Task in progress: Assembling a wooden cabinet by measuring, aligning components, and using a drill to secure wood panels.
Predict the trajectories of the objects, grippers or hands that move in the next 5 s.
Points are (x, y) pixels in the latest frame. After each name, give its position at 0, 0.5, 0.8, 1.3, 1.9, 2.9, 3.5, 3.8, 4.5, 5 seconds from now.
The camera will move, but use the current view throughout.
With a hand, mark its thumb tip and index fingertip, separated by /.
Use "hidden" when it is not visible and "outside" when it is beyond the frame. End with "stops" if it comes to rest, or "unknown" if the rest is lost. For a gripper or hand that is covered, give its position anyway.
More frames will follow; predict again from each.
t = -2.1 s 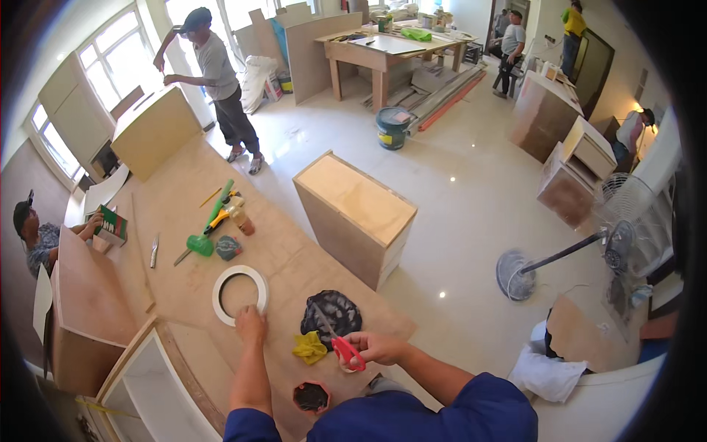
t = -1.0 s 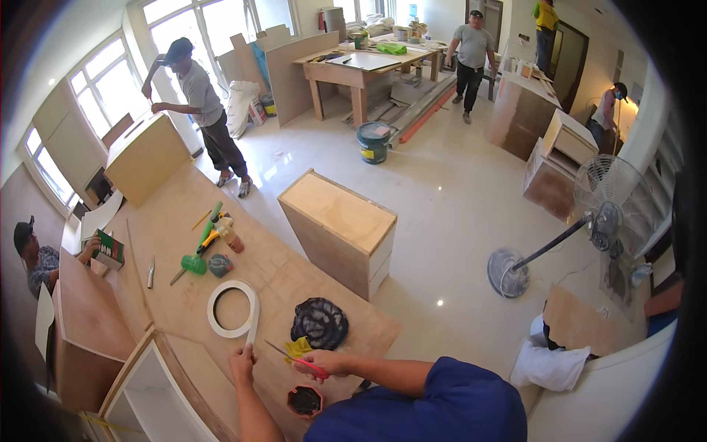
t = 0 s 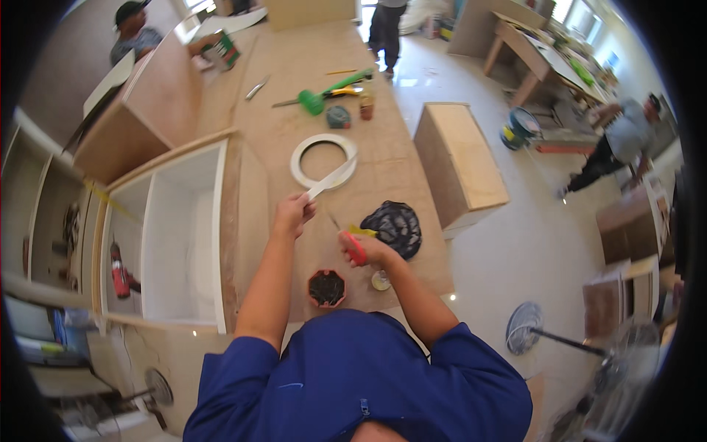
red-handled scissors: (348, 240) (338, 223) (334, 219) (330, 222) (302, 236) hidden hidden hidden hidden hidden
roll of white edge banding: (324, 161) (321, 165) (320, 166) (312, 171) (312, 171) (312, 171) (312, 171) (312, 171) hidden hidden
small piece of white edge banding: hidden hidden hidden (301, 206) (254, 313) (141, 356) (120, 323) (113, 315) (120, 321) (118, 318)
left hand: (306, 194)/(310, 195) (307, 201)/(310, 203) (307, 203)/(307, 205) (297, 207)/(299, 208) (252, 321)/(253, 324) (145, 357)/(141, 352) (124, 327)/(122, 323) (115, 319)/(111, 313) (118, 322)/(120, 317) (115, 318)/(118, 318)
right hand: (337, 233)/(340, 248) (328, 215)/(333, 233) (323, 211)/(330, 229) (318, 219)/(328, 231) (304, 241)/(316, 232) (139, 360)/(138, 354) (118, 324)/(123, 324) (112, 315)/(116, 314) (116, 321)/(114, 307) (123, 321)/(123, 310)

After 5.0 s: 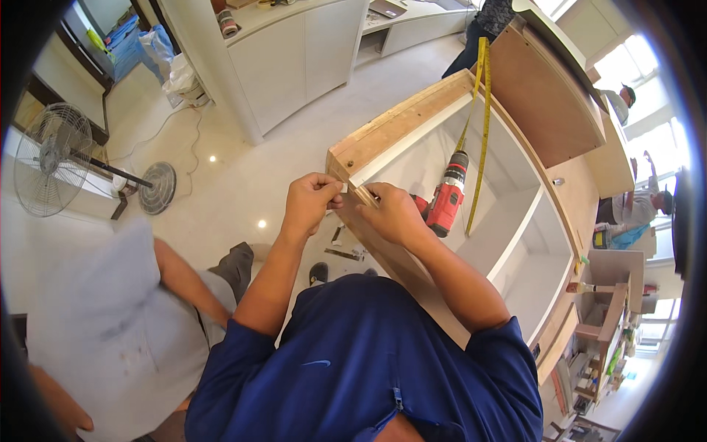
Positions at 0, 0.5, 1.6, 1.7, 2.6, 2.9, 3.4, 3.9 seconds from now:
right hand: (360, 210)/(367, 193) (362, 209)/(364, 195) (365, 208)/(366, 193) (365, 208)/(366, 192) (365, 209)/(365, 194) (369, 199)/(368, 180) (366, 169)/(363, 176) (366, 169)/(366, 175)

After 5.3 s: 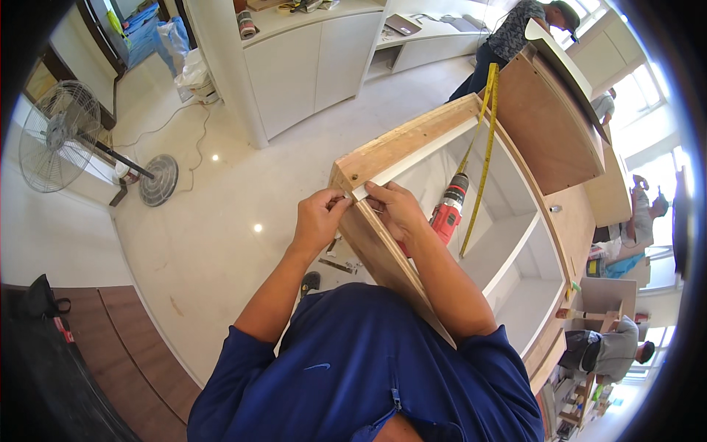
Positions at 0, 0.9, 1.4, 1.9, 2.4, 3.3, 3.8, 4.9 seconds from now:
left hand: (347, 201)/(344, 198) (344, 200)/(341, 197) (349, 195)/(344, 197) (350, 196)/(348, 198) (350, 195)/(346, 196) (348, 200)/(343, 201) (348, 203)/(342, 204) (338, 198)/(346, 183)
right hand: (369, 182)/(367, 188) (370, 184)/(373, 189) (376, 184)/(374, 192) (378, 183)/(378, 189) (376, 183)/(377, 188) (374, 185)/(373, 192) (377, 187)/(374, 191) (360, 222)/(379, 212)

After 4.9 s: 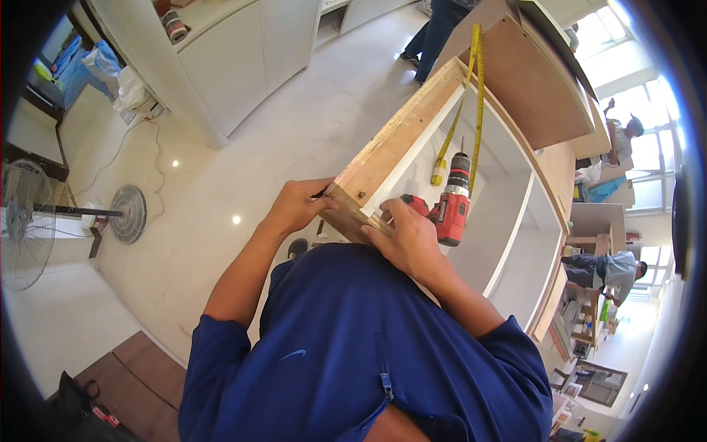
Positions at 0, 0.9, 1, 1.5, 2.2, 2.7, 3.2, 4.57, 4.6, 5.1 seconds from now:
left hand: (334, 204)/(338, 185) (328, 207)/(334, 185) (328, 207)/(334, 184) (329, 211)/(329, 184) (354, 214)/(329, 175) (349, 217)/(324, 173) (330, 211)/(329, 183) (355, 197)/(351, 165) (356, 196)/(352, 164) (346, 219)/(339, 206)
right hand: (369, 232)/(385, 215) (369, 232)/(355, 160) (369, 230)/(354, 161) (372, 227)/(353, 162) (365, 225)/(350, 158) (359, 223)/(346, 158) (366, 224)/(349, 158) (373, 231)/(356, 160) (373, 230)/(356, 159) (398, 205)/(411, 176)

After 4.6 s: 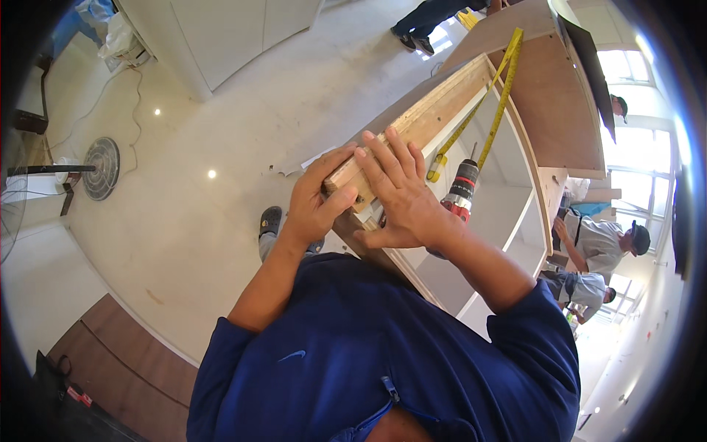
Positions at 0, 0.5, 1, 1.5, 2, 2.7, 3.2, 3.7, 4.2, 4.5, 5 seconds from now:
small piece of white edge banding: hidden hidden (346, 207) (331, 205) (377, 238) (414, 309) (422, 353) (419, 377) (423, 372) (421, 370) (416, 366)
left hand: (351, 192)/(351, 153) (334, 213)/(327, 196) (348, 214)/(339, 201) (334, 215)/(326, 205) (364, 252)/(369, 232) (411, 303)/(412, 300) (420, 349)/(417, 349) (415, 376)/(414, 375) (416, 371)/(416, 369) (417, 373)/(420, 370) (413, 366)/(411, 365)
right hand: (363, 231)/(359, 150) (397, 210)/(414, 177) (379, 187)/(364, 176) (376, 189)/(365, 181) (387, 253)/(369, 232) (417, 319)/(427, 301) (423, 358)/(421, 351) (424, 382)/(420, 377) (425, 380)/(425, 375) (422, 375)/(423, 367) (418, 374)/(417, 367)

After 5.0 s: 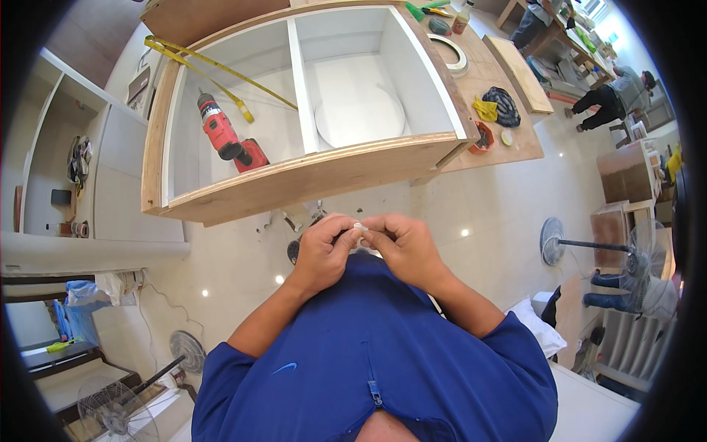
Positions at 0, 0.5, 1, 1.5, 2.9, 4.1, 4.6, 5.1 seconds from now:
small piece of white edge banding: (360, 228) (362, 231) (368, 241) (365, 230) (358, 224) (216, 234) (182, 208) (187, 206)
left hand: (357, 231)/(360, 232) (356, 231)/(363, 231) (364, 243)/(364, 246) (361, 236)/(364, 235) (354, 231)/(357, 226) (211, 231)/(221, 229) (178, 210)/(188, 210) (184, 207)/(191, 212)
right hand: (366, 233)/(361, 227) (371, 233)/(365, 228) (376, 242)/(370, 237) (368, 236)/(366, 234) (361, 228)/(357, 225) (220, 234)/(224, 231) (175, 180)/(192, 160) (168, 179)/(188, 183)

